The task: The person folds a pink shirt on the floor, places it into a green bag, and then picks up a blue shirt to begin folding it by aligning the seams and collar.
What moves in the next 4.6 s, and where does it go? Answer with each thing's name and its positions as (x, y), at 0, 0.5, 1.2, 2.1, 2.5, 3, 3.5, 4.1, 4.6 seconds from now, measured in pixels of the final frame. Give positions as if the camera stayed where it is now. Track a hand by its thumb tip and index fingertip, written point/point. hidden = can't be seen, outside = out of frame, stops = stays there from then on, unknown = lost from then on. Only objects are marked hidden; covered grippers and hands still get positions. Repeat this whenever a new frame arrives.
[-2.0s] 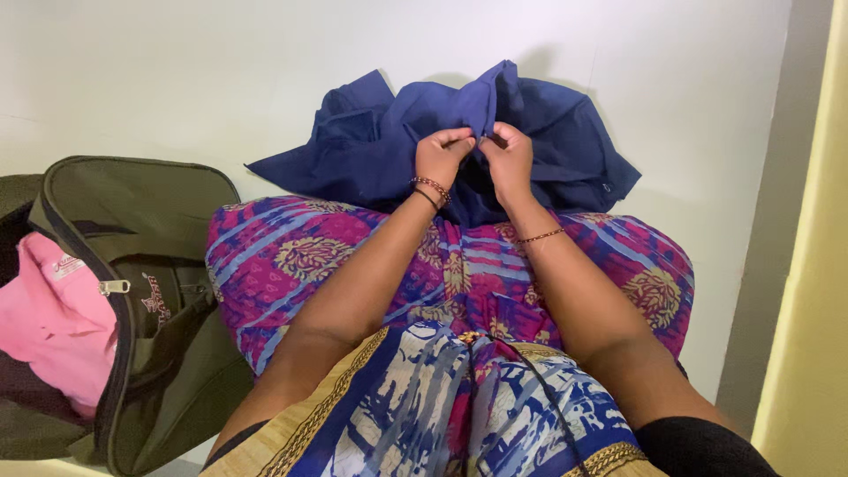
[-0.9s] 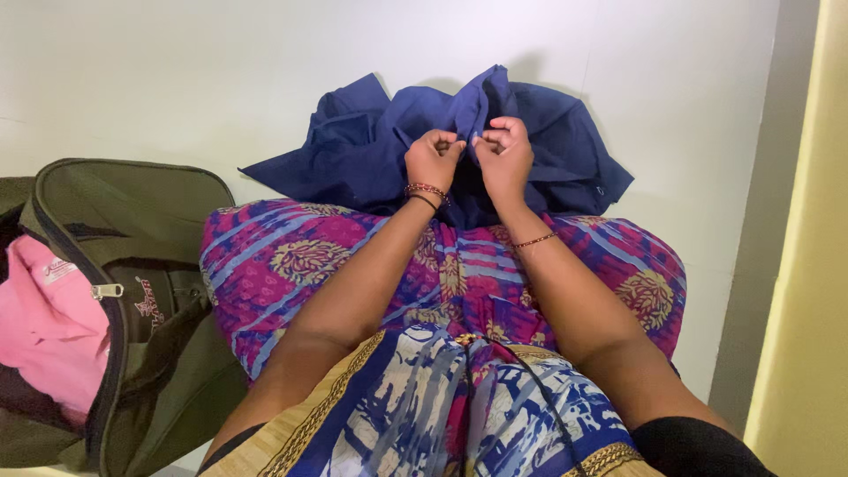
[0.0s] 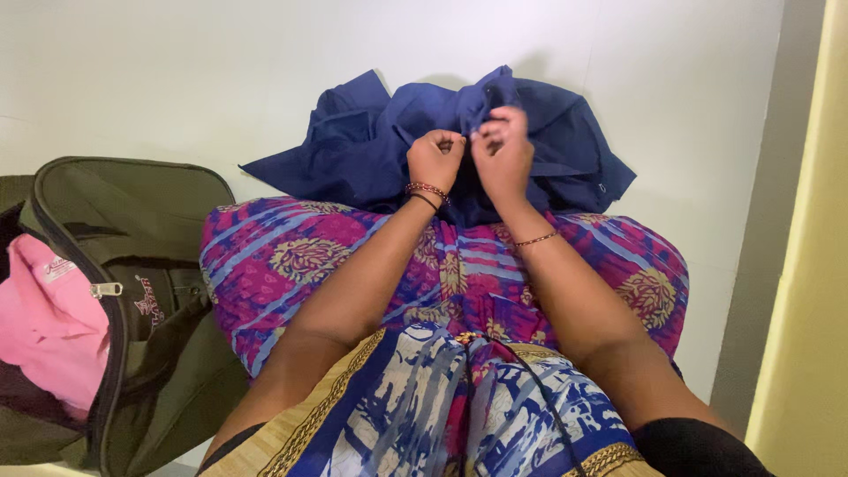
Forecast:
left hand: (459, 138)/(456, 140) (457, 137)/(455, 140) (456, 141)/(454, 141) (449, 138)/(456, 145) (453, 134)/(453, 139) (451, 130)/(453, 134) (454, 142)/(455, 131) (443, 139)/(436, 123) (453, 141)/(451, 132)
right hand: (481, 131)/(501, 112) (474, 137)/(484, 123) (466, 144)/(467, 145) (455, 150)/(468, 146) (465, 144)/(466, 136) (463, 139)/(463, 136) (506, 111)/(510, 105) (488, 153)/(508, 152) (468, 138)/(473, 150)

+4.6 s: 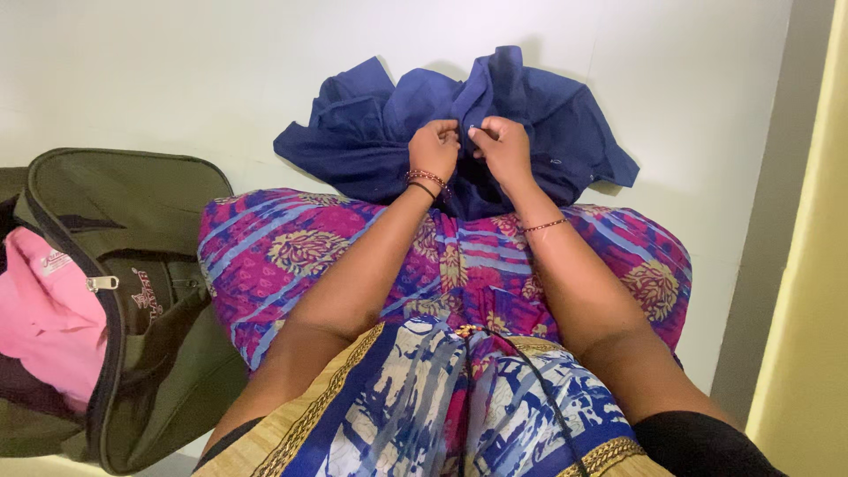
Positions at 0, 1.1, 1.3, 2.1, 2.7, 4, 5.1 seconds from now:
left hand: (456, 133)/(453, 124) (462, 128)/(456, 123) (465, 129)/(459, 126) (466, 127)/(465, 127) (464, 126)/(460, 124) (449, 125)/(434, 128) (464, 119)/(459, 113)
right hand: (471, 130)/(476, 142) (472, 124)/(480, 129) (473, 125)/(480, 129) (474, 128)/(483, 139) (480, 124)/(474, 128) (547, 84)/(540, 92) (474, 118)/(475, 125)

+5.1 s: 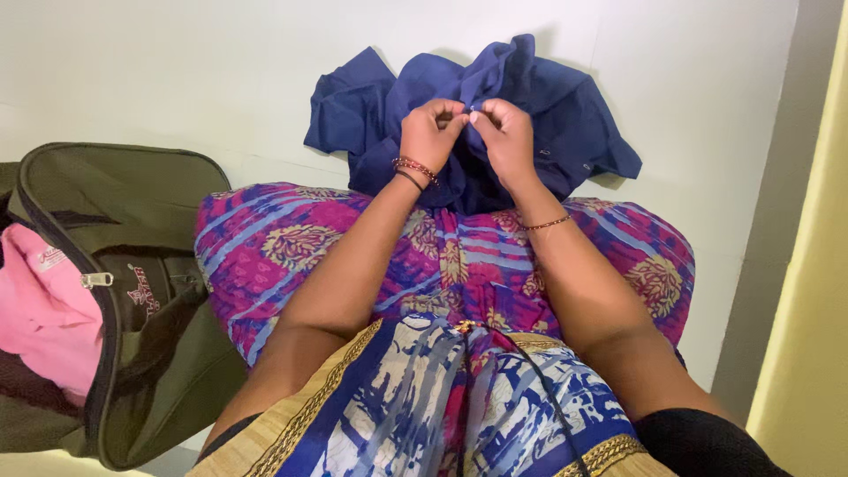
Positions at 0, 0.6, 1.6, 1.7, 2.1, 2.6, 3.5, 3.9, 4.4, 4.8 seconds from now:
left hand: (464, 114)/(460, 108) (468, 117)/(457, 120) (467, 120)/(460, 124) (466, 121)/(459, 125) (465, 121)/(456, 126) (463, 121)/(457, 127) (461, 123)/(460, 124) (462, 122)/(458, 127) (456, 114)/(459, 118) (455, 113)/(458, 126)
right hand: (475, 113)/(475, 120) (473, 117)/(476, 128) (476, 119)/(479, 116) (476, 119)/(479, 115) (473, 121)/(476, 115) (472, 124)/(469, 117) (469, 122)/(474, 121) stops

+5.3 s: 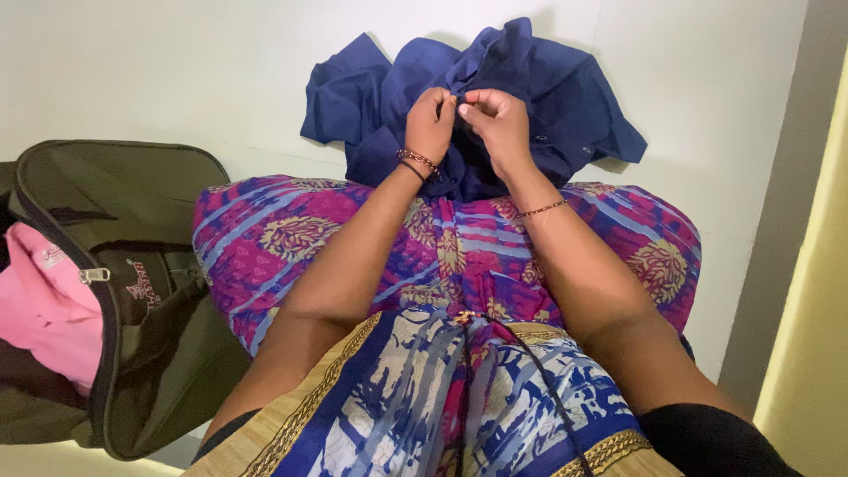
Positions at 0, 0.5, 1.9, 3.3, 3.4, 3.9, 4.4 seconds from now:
left hand: (452, 97)/(449, 103) (459, 100)/(453, 105) (475, 104)/(455, 118) (468, 98)/(456, 104) (469, 99)/(457, 105) (467, 98)/(459, 106) (466, 110)/(457, 115)
right hand: (461, 106)/(461, 101) (474, 95)/(478, 114) (521, 122)/(534, 101) (479, 92)/(481, 96) (486, 89)/(487, 93) (482, 93)/(478, 97) (476, 109)/(478, 113)

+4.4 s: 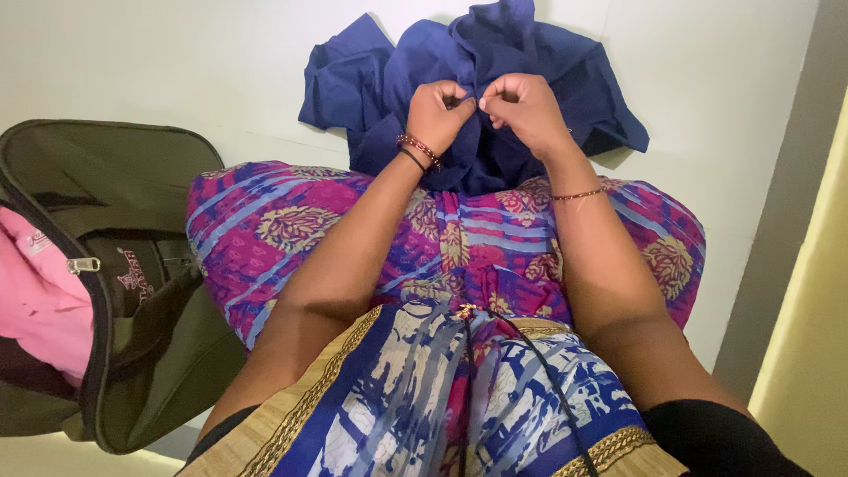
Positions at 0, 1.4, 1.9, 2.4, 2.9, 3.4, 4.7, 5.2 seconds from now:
left hand: (472, 101)/(462, 106) (467, 86)/(453, 101) (468, 80)/(468, 86) (487, 121)/(473, 109) (488, 110)/(479, 104) (487, 97)/(479, 96) (481, 98)/(467, 98) (474, 90)/(458, 97)
right hand: (483, 101)/(485, 105) (478, 82)/(480, 98) (479, 91)/(488, 98) (552, 47)/(544, 49) (538, 101)/(552, 92) (510, 93)/(513, 92) (489, 99)/(494, 102) (474, 97)/(489, 97)

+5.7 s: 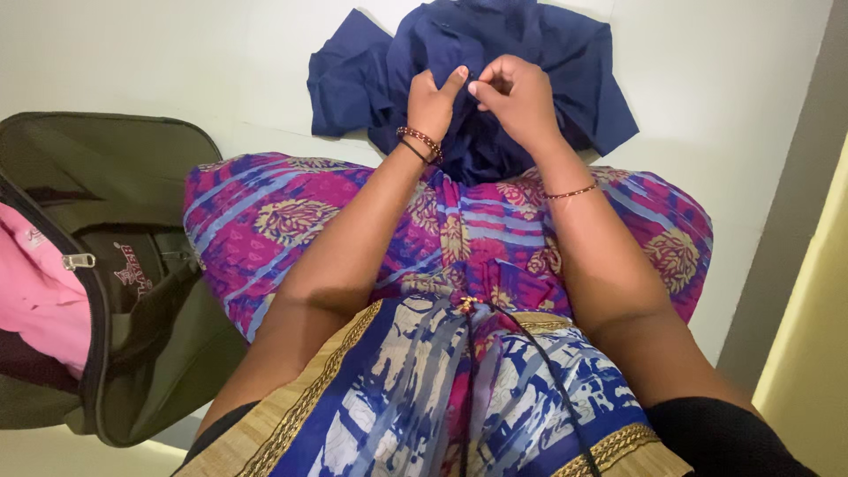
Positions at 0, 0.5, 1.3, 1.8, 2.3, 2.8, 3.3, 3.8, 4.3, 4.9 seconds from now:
left hand: (466, 69)/(451, 92) (467, 71)/(454, 91) (456, 79)/(438, 78) (476, 106)/(480, 90) (498, 102)/(485, 85) (479, 91)/(469, 98) (457, 77)/(450, 77) (485, 125)/(460, 99) (468, 110)/(458, 98) (477, 110)/(458, 90)
right hand: (473, 85)/(483, 88) (481, 73)/(483, 92) (531, 46)/(551, 53) (552, 34)/(561, 47) (514, 51)/(528, 59) (540, 89)/(538, 63) (496, 95)/(506, 86) (515, 109)/(523, 92) (480, 131)/(489, 121) (509, 102)/(520, 96)

